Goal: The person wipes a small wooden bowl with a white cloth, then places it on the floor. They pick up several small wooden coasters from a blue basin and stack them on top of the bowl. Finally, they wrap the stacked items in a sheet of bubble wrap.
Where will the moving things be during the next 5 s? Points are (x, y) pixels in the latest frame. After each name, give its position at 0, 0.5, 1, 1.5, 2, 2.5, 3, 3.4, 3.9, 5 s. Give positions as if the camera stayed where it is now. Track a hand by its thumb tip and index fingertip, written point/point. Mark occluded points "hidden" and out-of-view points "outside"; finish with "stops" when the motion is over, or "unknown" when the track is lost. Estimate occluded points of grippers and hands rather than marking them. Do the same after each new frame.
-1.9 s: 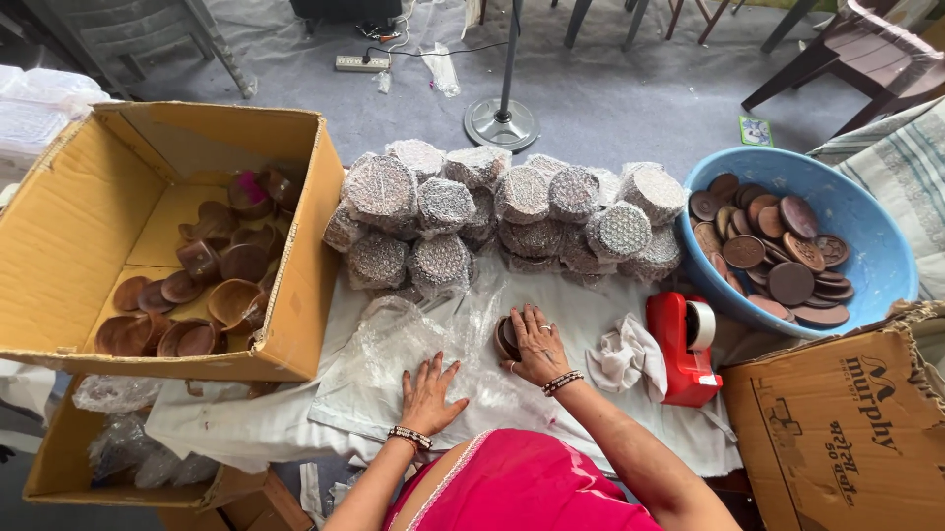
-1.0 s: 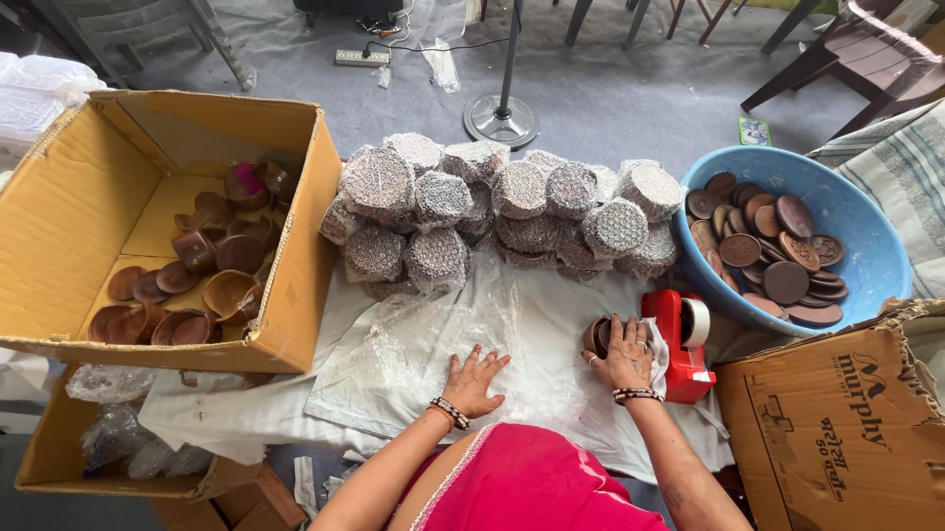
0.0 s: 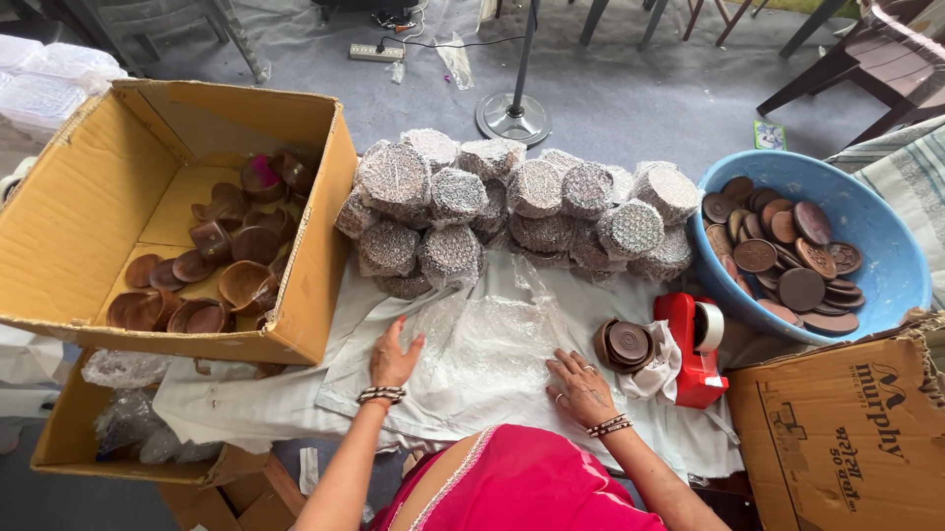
clear bubble wrap sheet: (480, 351) (508, 352) (512, 348) (500, 354) (471, 351) (503, 351) (502, 341) (511, 357) (514, 357) (518, 345)
left hand: (423, 337)/(402, 316) (465, 328)/(465, 314) (499, 333)/(494, 321) (434, 330)/(436, 325) (428, 341)/(456, 337) (429, 339)/(413, 328) (488, 381)/(493, 363) (497, 393)/(505, 391) (476, 353)/(472, 315) (503, 370)/(515, 326)
right hand: (551, 390)/(549, 361) (543, 389)/(550, 364) (556, 332)/(525, 334) (491, 339)/(481, 338) (532, 323)/(530, 326) (581, 332)/(584, 333) (528, 386)/(531, 366) (550, 378)/(561, 392) (558, 403)/(554, 375) (531, 394)/(534, 355)

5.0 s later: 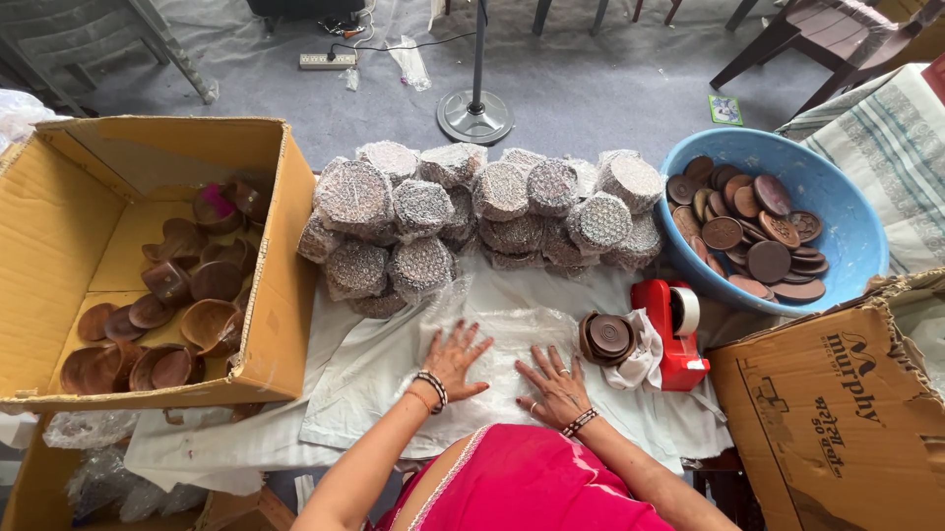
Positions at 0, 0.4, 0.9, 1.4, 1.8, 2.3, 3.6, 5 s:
wooden bowl with stacked coasters: (607, 338) (607, 338) (607, 338) (606, 334) (603, 332) (582, 328) (508, 354) (509, 364)
clear bubble wrap sheet: (499, 354) (498, 357) (496, 354) (502, 360) (502, 360) (502, 360) (501, 365) (482, 380)
left hand: (488, 381)/(495, 335) (491, 368)/(483, 329) (489, 414)/(487, 360) (490, 414)/(487, 362) (490, 414)/(487, 362) (496, 398)/(486, 363) (490, 394)/(485, 380) (392, 356)/(373, 336)
right hand: (518, 402)/(517, 362) (516, 404)/(517, 363) (503, 387)/(497, 350) (564, 342)/(580, 316) (575, 339)/(608, 310) (556, 348)/(590, 300) (506, 370)/(502, 348) (507, 390)/(518, 366)

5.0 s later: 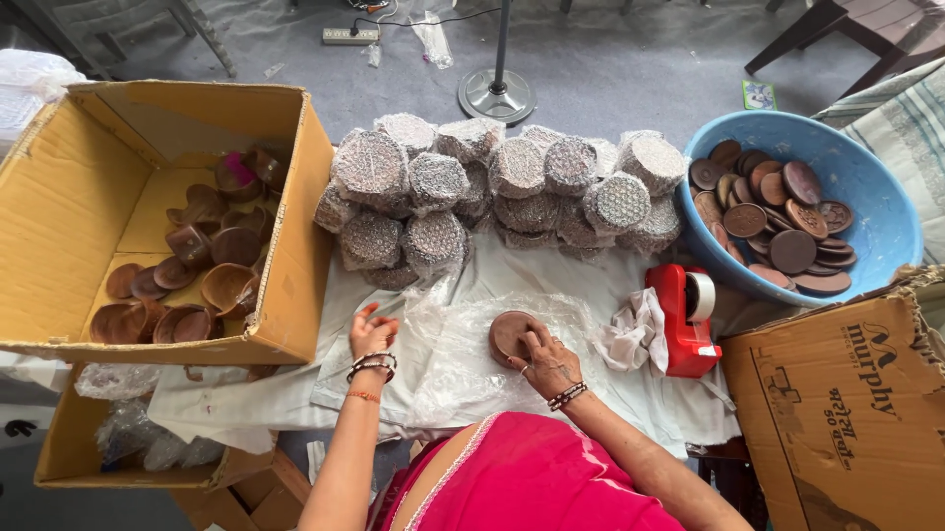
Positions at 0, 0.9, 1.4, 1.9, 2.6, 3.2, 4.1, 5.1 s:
wooden bowl with stacked coasters: (515, 338) (538, 321) (534, 317) (533, 326) (531, 327) (532, 339) (536, 339) (543, 345)
clear bubble wrap sheet: (487, 351) (518, 337) (519, 334) (513, 340) (511, 342) (513, 340) (509, 344) (575, 338)
left hand: (400, 323)/(383, 303) (458, 380)/(455, 344) (507, 361)/(512, 349) (503, 368)/(501, 299) (507, 327)/(527, 299) (507, 339)/(521, 284) (469, 304)/(465, 305) (548, 333)/(556, 312)
right hand: (512, 362)/(524, 340) (601, 286)/(606, 279) (518, 347)/(528, 292) (531, 357)/(524, 300) (524, 355)/(524, 301) (530, 369)/(521, 317) (529, 371)/(523, 318) (605, 358)/(609, 361)

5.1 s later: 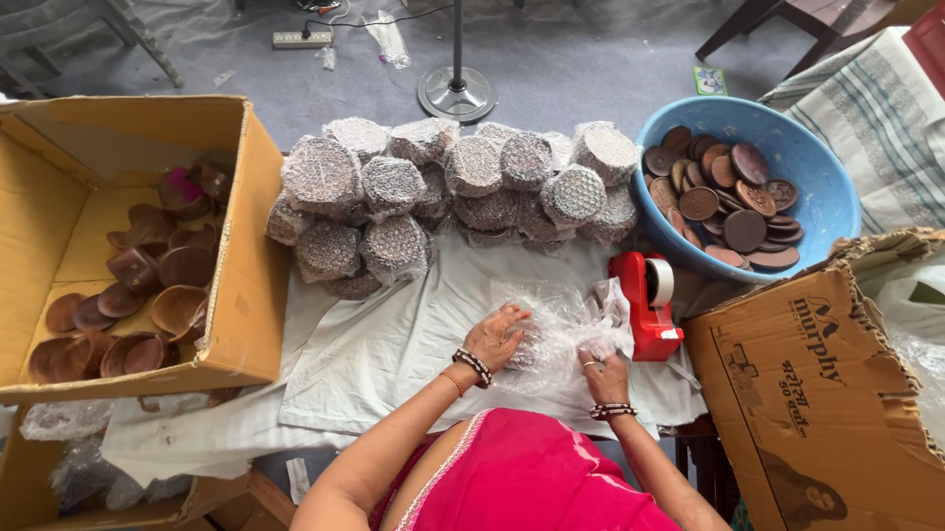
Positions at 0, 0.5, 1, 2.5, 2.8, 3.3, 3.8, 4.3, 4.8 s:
clear bubble wrap sheet: (549, 336) (551, 341) (543, 321) (548, 324) (550, 314) (539, 337) (535, 332) (539, 337) (522, 333)
left hand: (521, 333)/(528, 312) (520, 371)/(539, 338) (544, 360)/(533, 332) (534, 356)/(539, 310) (502, 351)/(503, 307) (507, 379)/(517, 343) (507, 380)/(518, 338) (475, 369)/(459, 315) (467, 373)/(460, 386)
right hand: (580, 352)/(585, 354) (587, 382)/(593, 390) (554, 331)/(554, 337) (507, 339)/(503, 324) (520, 336)/(508, 321) (573, 342)/(563, 340) (572, 344)/(566, 333) (587, 364)/(587, 355) (606, 334)/(606, 316)

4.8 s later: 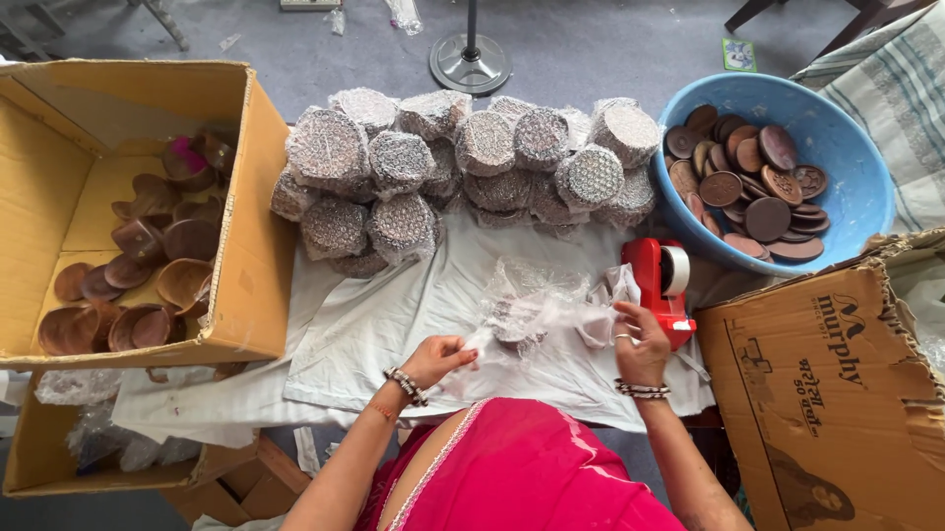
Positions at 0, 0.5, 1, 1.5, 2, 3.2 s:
clear bubble wrap sheet: (532, 317) (541, 312) (548, 313) (553, 314) (518, 299) (505, 316)
left hand: (475, 355)/(467, 367) (531, 282)/(538, 284) (517, 272)/(523, 278) (554, 321)/(539, 255) (509, 292)/(503, 280) (378, 297)/(380, 286)
right hand: (618, 322)/(619, 303) (577, 331)/(587, 310) (532, 347)/(531, 318) (597, 319)/(607, 304) (688, 335)/(686, 327) (740, 317)/(736, 316)

